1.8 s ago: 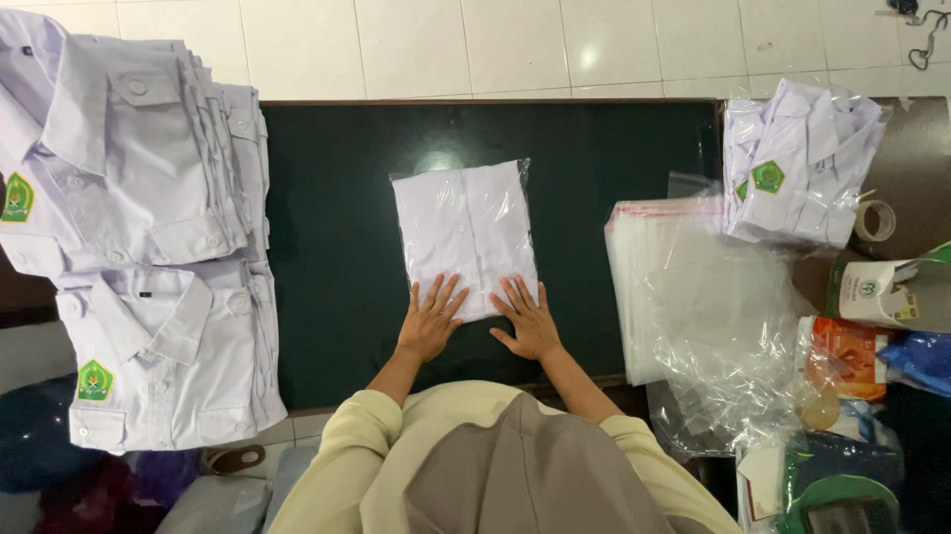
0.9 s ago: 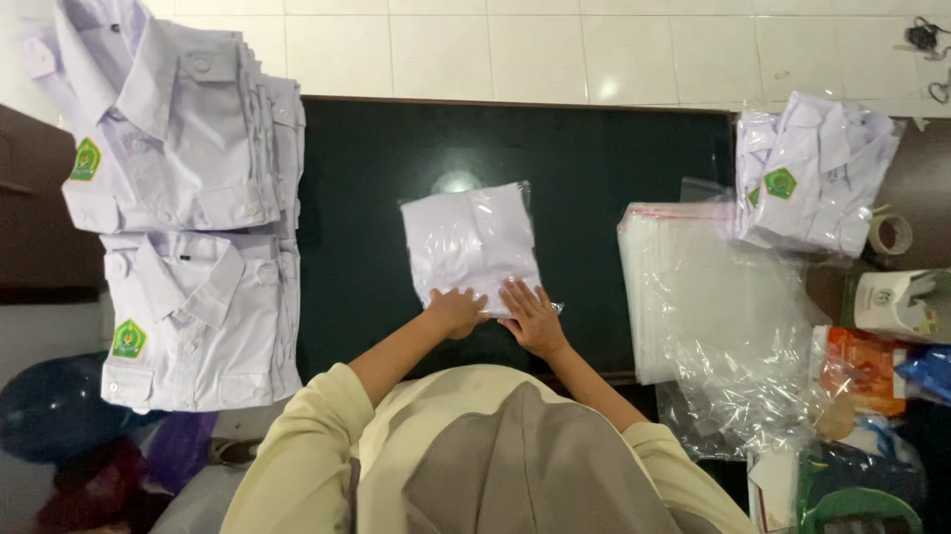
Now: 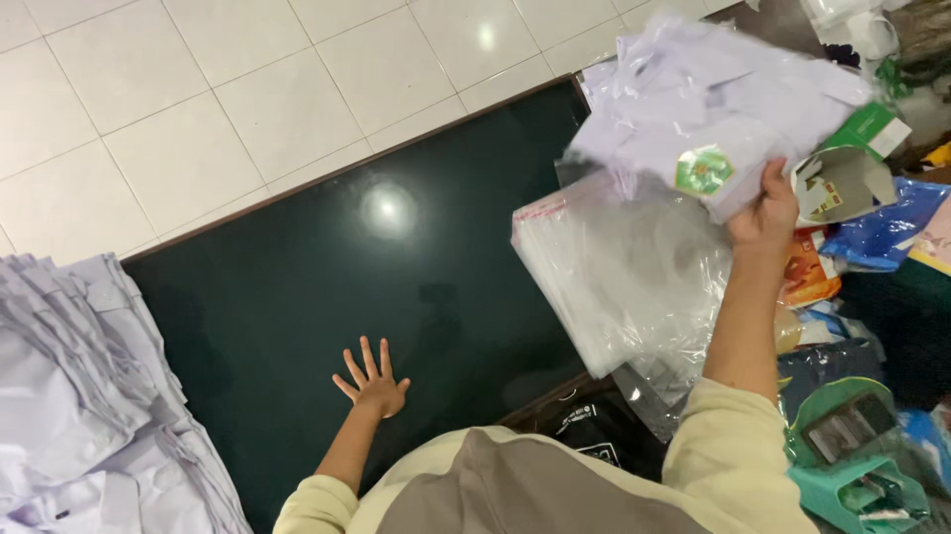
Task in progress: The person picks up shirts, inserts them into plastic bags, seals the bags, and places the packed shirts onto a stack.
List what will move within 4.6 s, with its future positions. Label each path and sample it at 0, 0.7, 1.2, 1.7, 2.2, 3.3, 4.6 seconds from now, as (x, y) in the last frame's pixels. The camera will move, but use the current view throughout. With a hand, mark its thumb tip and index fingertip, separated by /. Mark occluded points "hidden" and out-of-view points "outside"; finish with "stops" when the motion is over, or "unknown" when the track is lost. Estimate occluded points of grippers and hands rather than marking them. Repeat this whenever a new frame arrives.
white shirt packed in clear plastic: (721, 119) (704, 103) (696, 109) (700, 94) (711, 93) (693, 117) (693, 117)
folded white shirt with green badge: (111, 501) (111, 501) (111, 501) (111, 501) (111, 501) (149, 505) (378, 370)
left hand: (407, 385)/(383, 348) (409, 383)/(383, 349) (410, 379)/(385, 345) (413, 380)/(387, 346) (417, 375)/(390, 338) outside (373, 454)/(369, 427)
right hand: (775, 163)/(769, 150) (707, 159)/(705, 170) (704, 163)/(702, 158) (692, 136)/(688, 152) (706, 138)/(698, 155) (448, 336)/(442, 327) (408, 376)/(411, 353)

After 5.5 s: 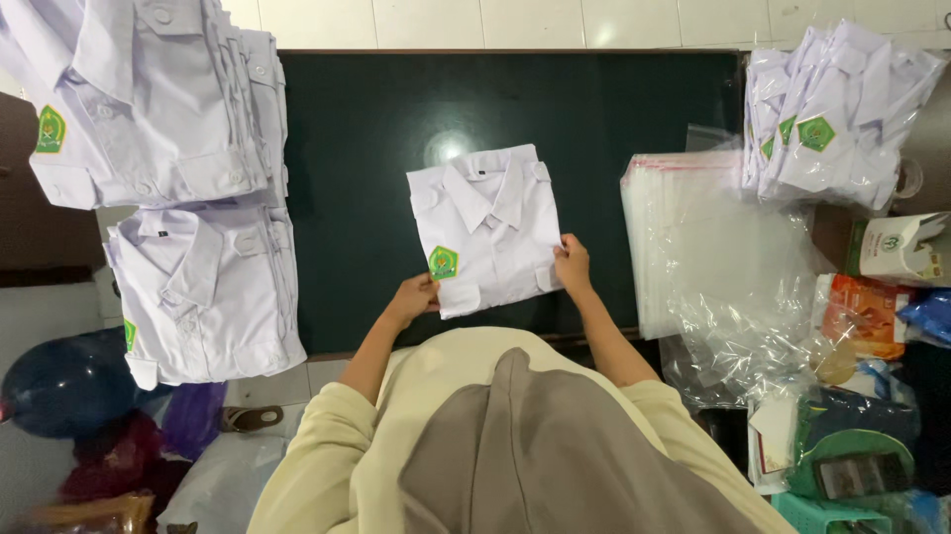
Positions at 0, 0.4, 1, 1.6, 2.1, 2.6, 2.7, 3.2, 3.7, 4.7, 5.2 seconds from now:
folded white shirt with green badge: (487, 233) (486, 240) (489, 238) (489, 238) (489, 238) (489, 238) (489, 238) (489, 238) (489, 238) (528, 249) (555, 244)
clear plastic bag: hidden hidden (712, 250) (712, 250) (712, 250) (710, 244) (710, 243) (617, 189) (484, 239) (408, 203) (398, 216)
left hand: (448, 288)/(447, 288) (424, 233)/(413, 234) (388, 236)/(390, 227) (401, 274)/(406, 266) (413, 278)/(420, 269) (392, 295)/(399, 285) (389, 297)/(396, 286) (433, 245)/(453, 252) (432, 250)/(432, 246) (375, 276)/(370, 269) (368, 299)/(324, 301)
right hand: (555, 253)/(554, 245) (534, 215)/(545, 208) (642, 215)/(651, 214) (735, 273)/(735, 273) (693, 268)/(712, 268) (695, 273)/(693, 270) (703, 268)/(701, 264) (608, 266)/(611, 265) (504, 301)/(505, 296) (584, 268)/(597, 267) (575, 244)/(627, 231)

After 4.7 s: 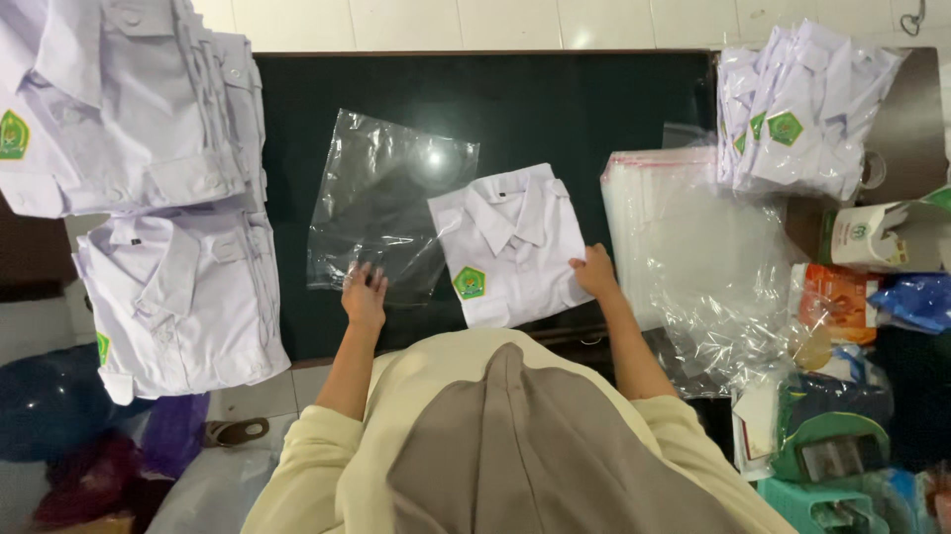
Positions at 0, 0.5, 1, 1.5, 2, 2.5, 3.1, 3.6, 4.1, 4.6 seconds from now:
folded white shirt with green badge: (511, 248) (538, 242) (538, 252) (536, 258) (514, 251) (516, 255) (571, 273) (568, 278) (514, 282) (532, 275)
clear plastic bag: (389, 205) (380, 218) (377, 217) (377, 217) (377, 217) (377, 217) (379, 239) (410, 202) (415, 206) (406, 211)
left hand: (358, 279)/(353, 272) (352, 303)/(305, 306) (503, 265)/(470, 257) (524, 257)/(493, 250) (518, 275)/(489, 266) (495, 293)/(502, 266) (374, 331)/(389, 312) (455, 271)/(463, 263) (445, 249)/(453, 247) (474, 239)/(479, 233)
right hand: (567, 265)/(579, 263) (557, 241)/(607, 227) (556, 256)/(591, 246) (550, 262)/(583, 245) (508, 306)/(540, 258) (528, 290)/(545, 255) (576, 286)/(580, 274) (574, 290)/(576, 274) (518, 296)/(517, 276) (538, 288)/(537, 258)

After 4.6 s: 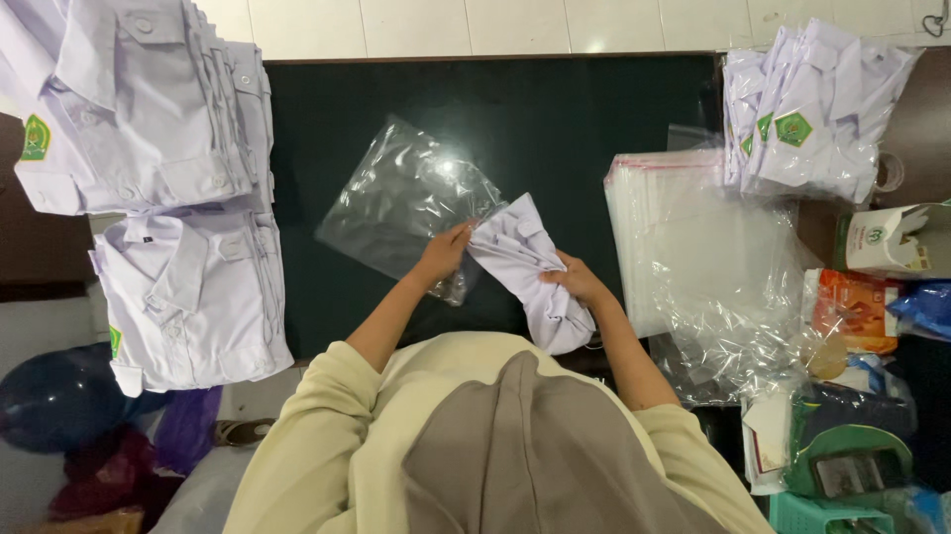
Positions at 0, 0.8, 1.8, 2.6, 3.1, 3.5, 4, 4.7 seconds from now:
folded white shirt with green badge: (532, 271) (516, 256) (564, 227) (569, 221) (571, 227) (576, 228) (588, 210) (620, 210)
clear plastic bag: (409, 208) (472, 165) (578, 155) (550, 154) (571, 168) (585, 161) (596, 179) (618, 168)
left hand: (472, 234)/(478, 228) (527, 275)/(545, 249) (536, 261)/(521, 215) (590, 261)/(598, 225) (607, 339)/(634, 326) (581, 259)/(529, 159) (565, 261)/(528, 209) (558, 263)/(558, 243)
right hand: (537, 284)/(538, 254) (527, 279)/(523, 257) (557, 259)/(570, 248) (563, 255)/(576, 246) (580, 266)/(575, 256) (593, 267)/(588, 255) (619, 294)/(615, 281) (637, 306)/(635, 290)

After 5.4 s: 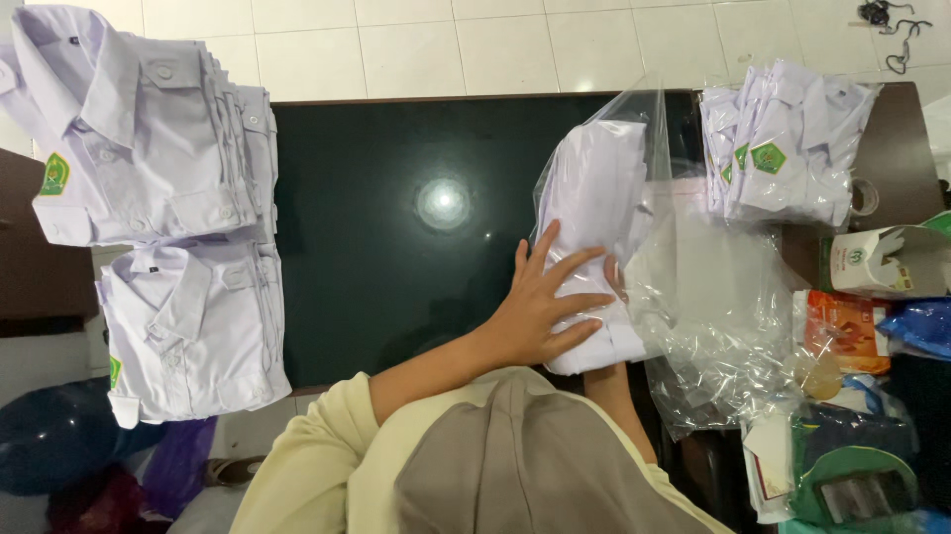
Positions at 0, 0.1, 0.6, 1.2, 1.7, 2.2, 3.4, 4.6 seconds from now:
folded white shirt with green badge: (594, 245) (596, 241) (568, 252) (474, 262) (483, 266) (490, 269) (480, 257) (511, 211)
clear plastic bag: (602, 215) (604, 216) (574, 230) (476, 254) (482, 259) (487, 261) (478, 250) (510, 208)
left hand: (602, 331)/(613, 309) (594, 330)/(608, 324) (529, 310)/(517, 262) (453, 286)/(468, 315) (483, 295)/(455, 297) (473, 297)/(445, 300) (467, 329)/(439, 300) (553, 316)/(565, 279)
right hand: (615, 290)/(613, 273) (615, 285)/(613, 267) (585, 267)/(604, 250) (486, 264)/(522, 232) (511, 268)/(535, 252) (500, 300)/(531, 264) (459, 337)/(449, 302) (518, 291)/(499, 291)

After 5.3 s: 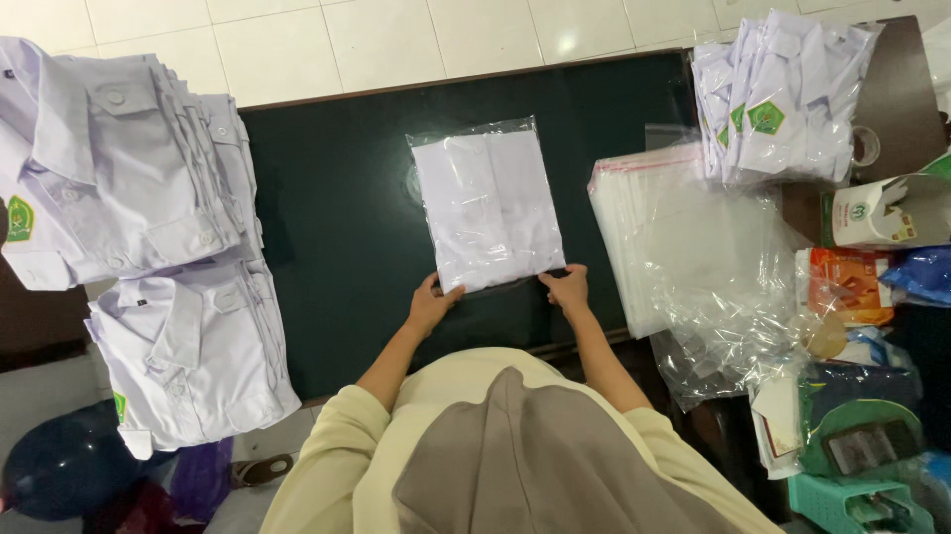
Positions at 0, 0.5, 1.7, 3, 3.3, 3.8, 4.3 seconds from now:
folded white shirt with green badge: (487, 209) (487, 208) (459, 206) (459, 206) (459, 206) (459, 206) (472, 226)
clear plastic bag: (487, 208) (487, 208) (462, 212) (459, 209) (459, 210) (460, 214) (472, 224)
left hand: (467, 294)/(445, 284) (462, 288)/(452, 300) (423, 317)/(409, 304) (436, 294)/(433, 290) (440, 292)/(439, 296) (431, 316)/(433, 308) (432, 311)/(426, 314)
right hand: (540, 283)/(565, 277) (542, 265)/(550, 265) (519, 281)/(529, 272) (541, 280)/(534, 279) (534, 289)/(518, 277) (531, 286)/(533, 287) (549, 281)/(550, 282)

